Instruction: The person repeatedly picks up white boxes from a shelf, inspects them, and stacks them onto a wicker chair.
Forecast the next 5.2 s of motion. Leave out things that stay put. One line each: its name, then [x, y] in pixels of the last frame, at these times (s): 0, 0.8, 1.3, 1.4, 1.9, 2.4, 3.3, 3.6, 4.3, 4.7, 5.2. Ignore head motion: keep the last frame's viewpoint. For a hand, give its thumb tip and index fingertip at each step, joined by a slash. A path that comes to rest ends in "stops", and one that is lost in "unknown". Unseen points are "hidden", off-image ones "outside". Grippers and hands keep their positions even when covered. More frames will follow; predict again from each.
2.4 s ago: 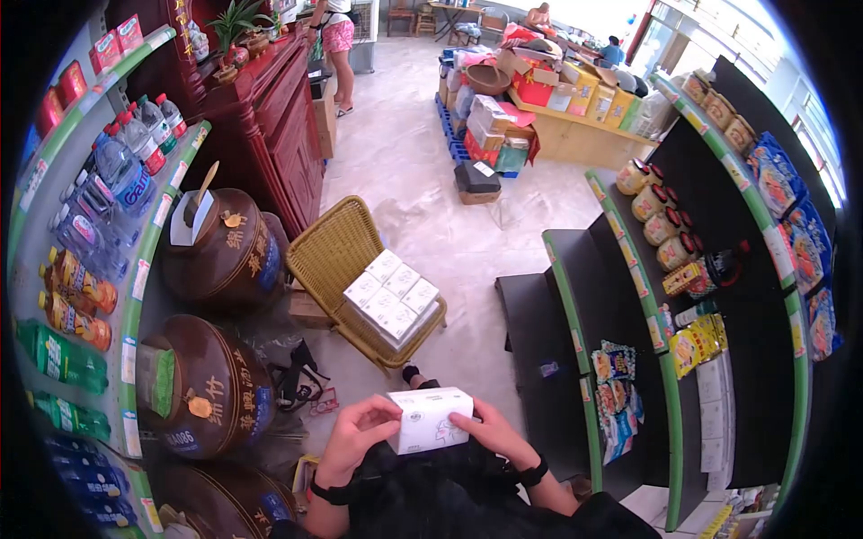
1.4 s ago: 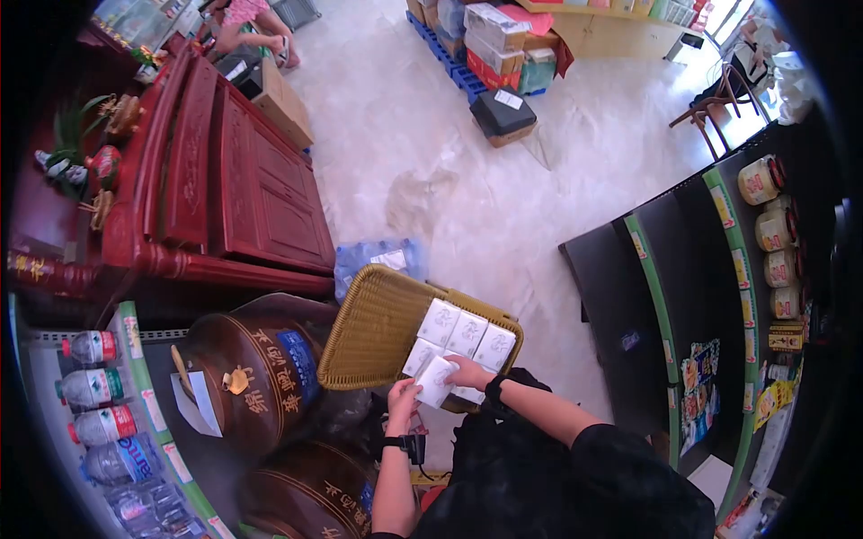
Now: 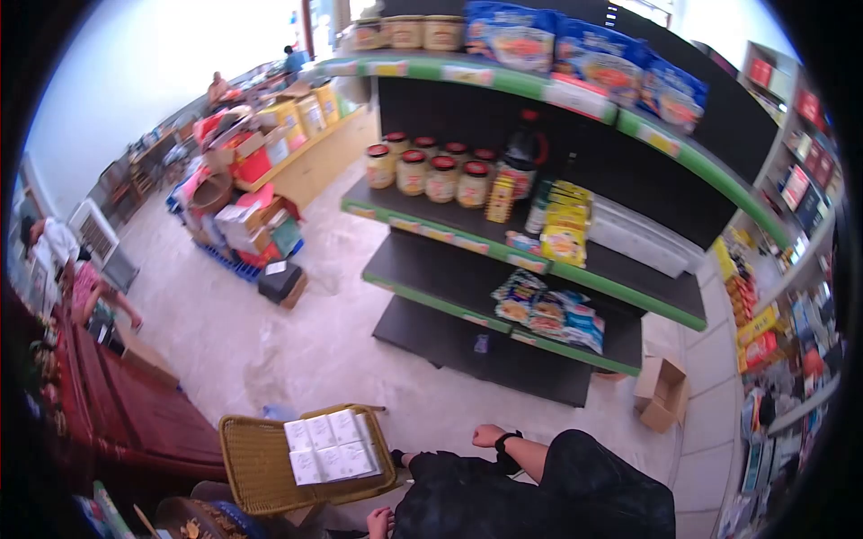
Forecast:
white tissue box: [661, 256] [661, 256] [661, 256] [661, 256] [662, 267] [678, 274] [473, 476] [430, 505] [340, 465] [333, 463] [329, 463]
left hand: [389, 510]/[392, 510] [544, 420]/[540, 415] [696, 283]/[692, 263] [696, 278]/[690, 254] [688, 274]/[684, 251] [697, 281]/[693, 263] [503, 535]/[485, 525] outside [326, 477]/[327, 473] [314, 468]/[318, 467] [321, 479]/[325, 479]
right hand: [474, 442]/[474, 441] [608, 391]/[604, 388] [699, 285]/[703, 275] [695, 283]/[702, 268] [691, 283]/[700, 263] [694, 290]/[701, 278] [508, 473]/[485, 456] [452, 502]/[428, 487] [336, 455]/[334, 446] [325, 454]/[324, 445] [328, 450]/[327, 442]

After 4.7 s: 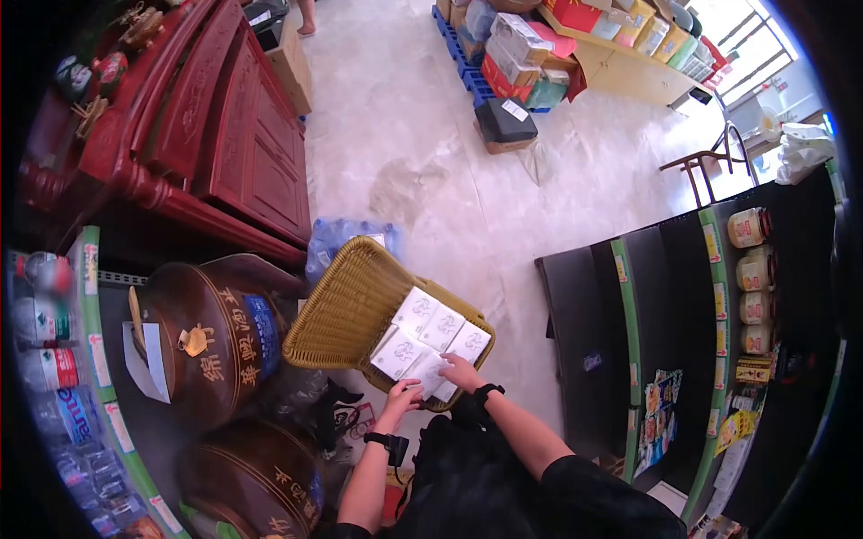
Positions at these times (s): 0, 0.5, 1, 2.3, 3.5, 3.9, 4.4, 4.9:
white tissue box: [728, 477] [728, 477] [728, 477] [728, 477] [719, 504] [662, 519] [566, 533] [487, 445]
left hand: [420, 387]/[420, 382] [414, 400]/[414, 396] [430, 464]/[431, 459] [699, 518]/[704, 510] [717, 526]/[727, 516] outside/[668, 530] outside [489, 479]/[473, 456]
right hand: [439, 373]/[441, 356] [450, 377]/[450, 360] [537, 407]/[535, 402] [712, 521]/[715, 520] [707, 520]/[720, 515] [665, 532]/[684, 517] outside/[592, 520] [504, 444]/[495, 430]

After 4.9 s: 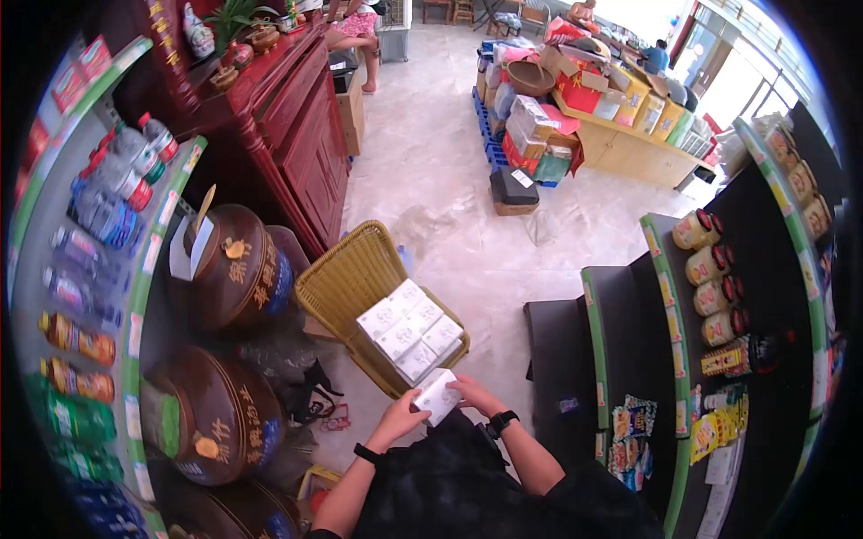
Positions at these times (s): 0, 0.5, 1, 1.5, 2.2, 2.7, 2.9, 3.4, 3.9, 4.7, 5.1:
white tissue box: [437, 396] [425, 366] [416, 355] stops
white tissue box: [720, 465] [720, 465] [720, 465] [720, 465] [720, 465] [720, 465] [720, 465] [720, 465] [720, 465] [711, 489] [623, 480]
left hand: [429, 414]/[420, 393] [421, 371]/[411, 360] [413, 363]/[410, 360] [393, 395]/[395, 395] [460, 487]/[462, 486] [511, 501]/[514, 499] [532, 507]/[534, 505] [675, 516]/[679, 508] [728, 489]/[741, 470] [713, 508]/[723, 484] [627, 498]/[625, 485]
right hand: [449, 385]/[445, 379] [428, 354]/[431, 352] [426, 344]/[432, 346] [482, 374]/[483, 373] [532, 512]/[533, 514] [577, 506]/[579, 497] [594, 517]/[597, 507] [696, 527]/[699, 524] [704, 512]/[720, 502] [718, 517]/[728, 506] [645, 494]/[660, 484]

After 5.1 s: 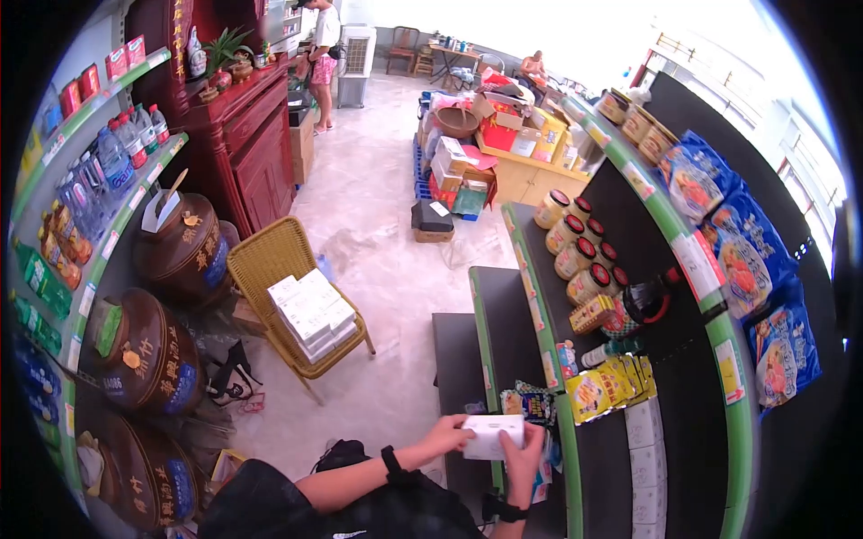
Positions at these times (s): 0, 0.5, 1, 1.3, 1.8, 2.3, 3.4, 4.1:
white tissue box: [492, 437] [355, 398] [311, 312] [295, 278] [321, 280] [314, 275] hidden hidden
left hand: [474, 433]/[477, 424] [318, 375]/[323, 371] [281, 296]/[284, 292] [280, 283]/[278, 280] [288, 309]/[289, 308] [292, 292]/[290, 286] [299, 333]/[301, 333] [360, 449]/[363, 449]
right hand: [503, 436]/[522, 427] [353, 384]/[371, 378] [311, 291]/[322, 289] [300, 264]/[312, 260] [326, 264]/[338, 266] [319, 261]/[328, 257] [427, 224]/[432, 212] unknown

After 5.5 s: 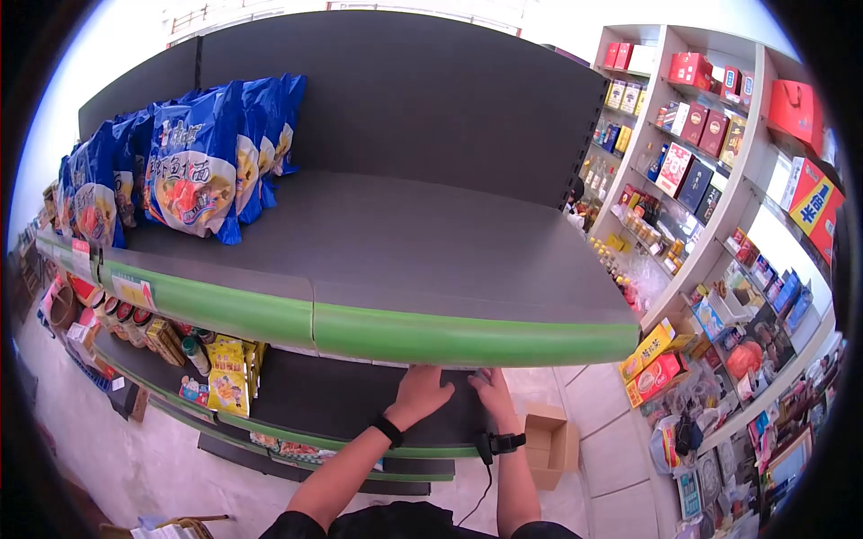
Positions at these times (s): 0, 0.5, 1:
white tissue box: [458, 367] [467, 378] [438, 400]
left hand: [451, 386]/[447, 356] [452, 386]/[445, 365] [404, 428]/[385, 393]
right hand: [472, 379]/[484, 353] [475, 392]/[492, 369] [447, 428]/[463, 400]

